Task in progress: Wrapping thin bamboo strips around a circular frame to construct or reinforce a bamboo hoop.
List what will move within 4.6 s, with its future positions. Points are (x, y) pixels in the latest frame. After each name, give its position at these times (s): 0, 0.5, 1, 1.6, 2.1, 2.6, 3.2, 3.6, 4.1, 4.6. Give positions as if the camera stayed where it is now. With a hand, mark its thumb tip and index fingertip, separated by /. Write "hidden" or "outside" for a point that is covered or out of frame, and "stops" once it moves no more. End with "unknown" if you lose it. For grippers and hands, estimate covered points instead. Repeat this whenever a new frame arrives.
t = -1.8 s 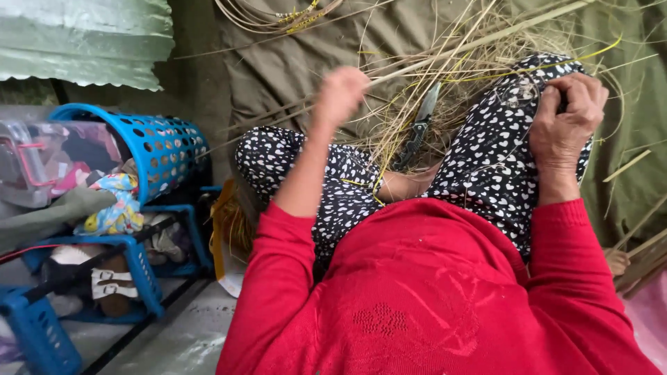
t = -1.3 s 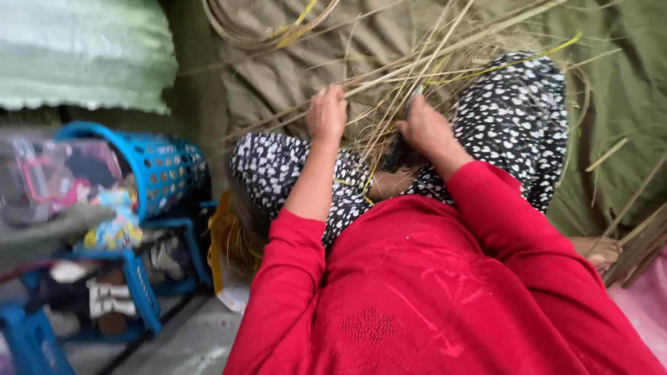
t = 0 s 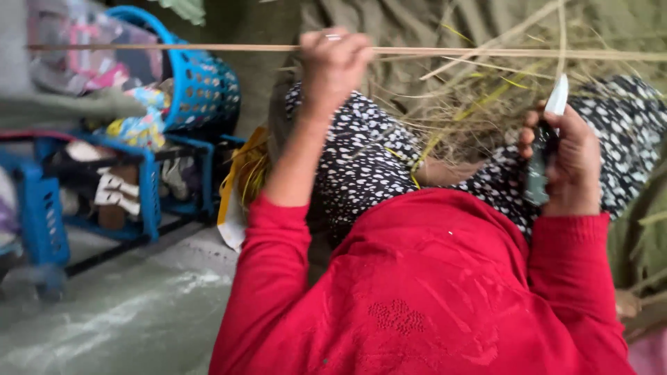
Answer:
black-handled knife: (547, 138) (581, 143) (646, 153) (562, 129) (622, 139) (664, 146) (632, 166) (642, 152) (653, 162) (646, 164)
long bamboo strip: (386, 50) (458, 42) (446, 21) (422, 79) (416, 84) (496, 120) (503, 142) (556, 136) (566, 143) (543, 143)
long bamboo strip: (440, 48) (440, 48) (440, 48) (440, 48) (440, 48) (440, 48) (440, 48) (472, 47) (496, 45) (515, 49)
left hand: (368, 46)/(366, 49) (346, 45)/(341, 43) (326, 2)/(334, 10) (443, 78)/(450, 76) (366, 67)/(363, 76) (305, 86)/(301, 88) (324, 77)/(320, 74) (406, 61)/(405, 55) (391, 60)/(394, 51) (353, 73)/(354, 71)
right hand: (548, 116)/(545, 104) (578, 118)/(569, 113) (653, 119)/(645, 117) (612, 82)/(601, 82) unknown

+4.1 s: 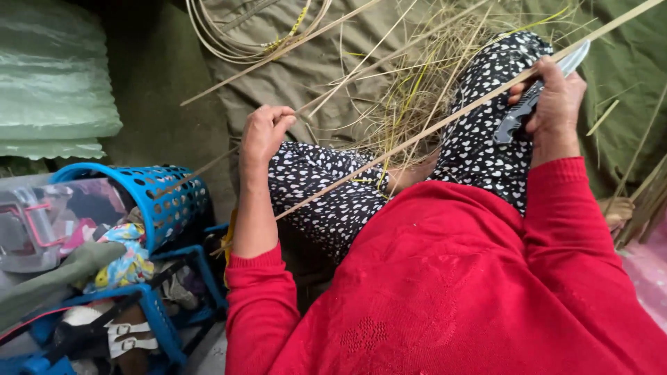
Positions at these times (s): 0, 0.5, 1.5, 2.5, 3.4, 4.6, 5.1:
black-handled knife: (537, 92) (532, 96) (445, 95) (441, 102) (442, 96) (436, 81) hidden
long bamboo strip: (464, 110) (446, 121) (379, 108) (372, 110) (381, 106) (393, 75) (384, 78)
long bamboo strip: (349, 80) (341, 95) (382, 86) (379, 82) (373, 80) (398, 58) (387, 58)
left hand: (291, 121)/(291, 112) (259, 153)/(259, 150) (331, 111)/(333, 108) (336, 106)/(335, 104) (332, 106)/(331, 103) (311, 92)/(308, 89) (305, 95)/(302, 91)
right hand: (543, 59)/(545, 64) (539, 63)/(539, 67) (450, 63)/(443, 66) (451, 58)/(440, 69) (447, 67)/(435, 75) (436, 50)/(428, 63) (641, 155)/(659, 157)

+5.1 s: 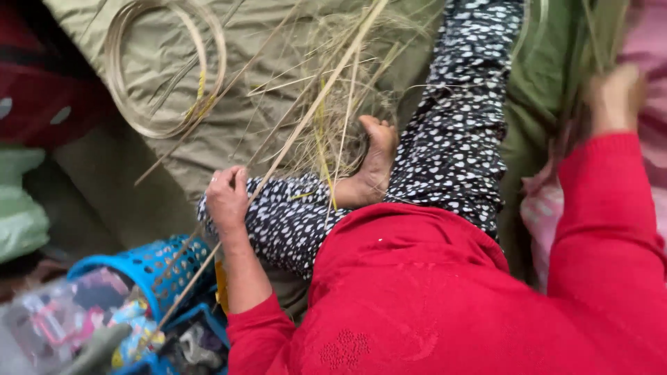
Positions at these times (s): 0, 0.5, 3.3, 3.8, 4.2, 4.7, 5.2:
long bamboo strip: (276, 127) (258, 171) (351, 164) (331, 191) (289, 206) (371, 176) (367, 181)
left hand: (245, 172)/(242, 169) (245, 203)/(244, 202) (141, 336)/(117, 351) (125, 319)/(79, 344) (169, 242)/(192, 212) (274, 159)/(281, 163) (352, 126)/(339, 135)
right hand: (599, 79)/(617, 73) (455, 30)/(457, 26) unknown

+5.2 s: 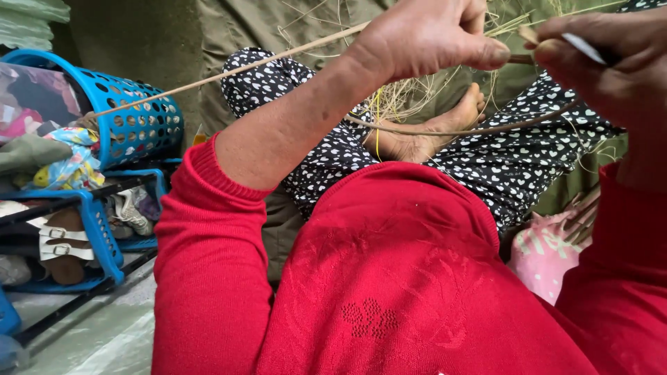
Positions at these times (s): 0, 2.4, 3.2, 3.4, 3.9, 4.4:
black-handled knife: hidden (558, 68) (534, 26) (505, 43) (511, 41) (540, 26)
long bamboo strip: (448, 133) (393, 64) (420, 8) (433, 21) (450, 31) (486, 19)
left hand: (501, 63)/(470, 62) (158, 122)/(163, 111) (190, 47)/(169, 55) (208, 56)/(198, 48) (240, 10)/outside outside
right hand: (538, 49)/(536, 30) (579, 18)/(579, 21) outside/(527, 3) (500, 8)/(497, 15) (505, 19)/(502, 26) (513, 17)/(509, 26)

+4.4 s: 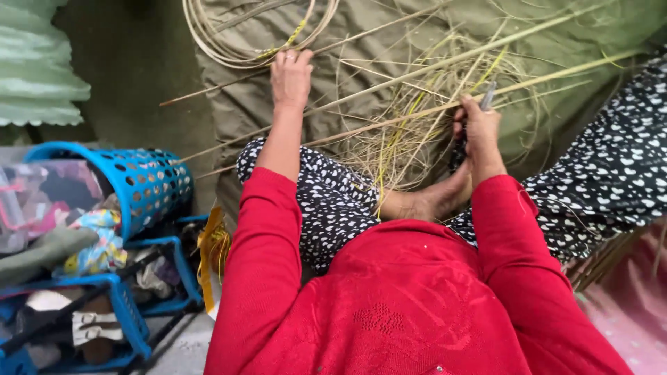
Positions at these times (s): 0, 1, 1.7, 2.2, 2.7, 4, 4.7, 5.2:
black-handled knife: (474, 120) (489, 158) (463, 141) (447, 134) stops
long bamboo strip: (307, 54) (314, 77) (306, 103) (300, 166) stops
long bamboo strip: (438, 108) (391, 119) stops
thin yellow binding strip: (396, 135) (396, 135) (396, 135) (396, 135) (368, 172) (366, 177) (386, 162) (399, 150)
left hand: (309, 68)/(310, 55) (315, 72)/(320, 67) (303, 96)/(305, 98) (274, 184)/(275, 175) (312, 155)/(318, 143) (372, 168)/(376, 164) (381, 174)/(382, 175) (403, 127)/(395, 129)
right hand: (466, 97)/(464, 104) (510, 129)/(496, 131) (476, 122)/(492, 109) (443, 111)/(440, 110) (375, 155)/(373, 155) (391, 189)/(387, 186) (400, 157)/(390, 145) (403, 167)/(394, 157)

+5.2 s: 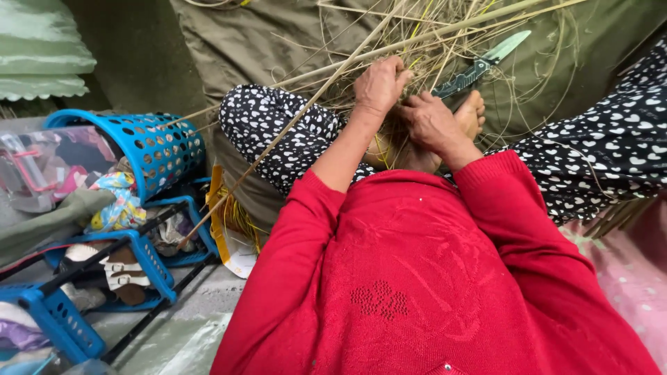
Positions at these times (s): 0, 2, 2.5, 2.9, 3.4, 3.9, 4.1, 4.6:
long bamboo strip: (313, 101) (313, 101) (313, 101) (313, 101) (420, 43) (355, 65) (344, 65) (371, 33)
thin yellow binding strip: (401, 99) (366, 126) (377, 246) (345, 245) (405, 220) (362, 228) (318, 246) (293, 272)
left hand: (407, 72)/(398, 75) (108, 204)/(113, 202) (240, 192)/(265, 196) (321, 152)/(327, 140) (394, 140)/(399, 130) (245, 129)/(251, 112) (180, 132)/(190, 131) (148, 138)/(168, 120)

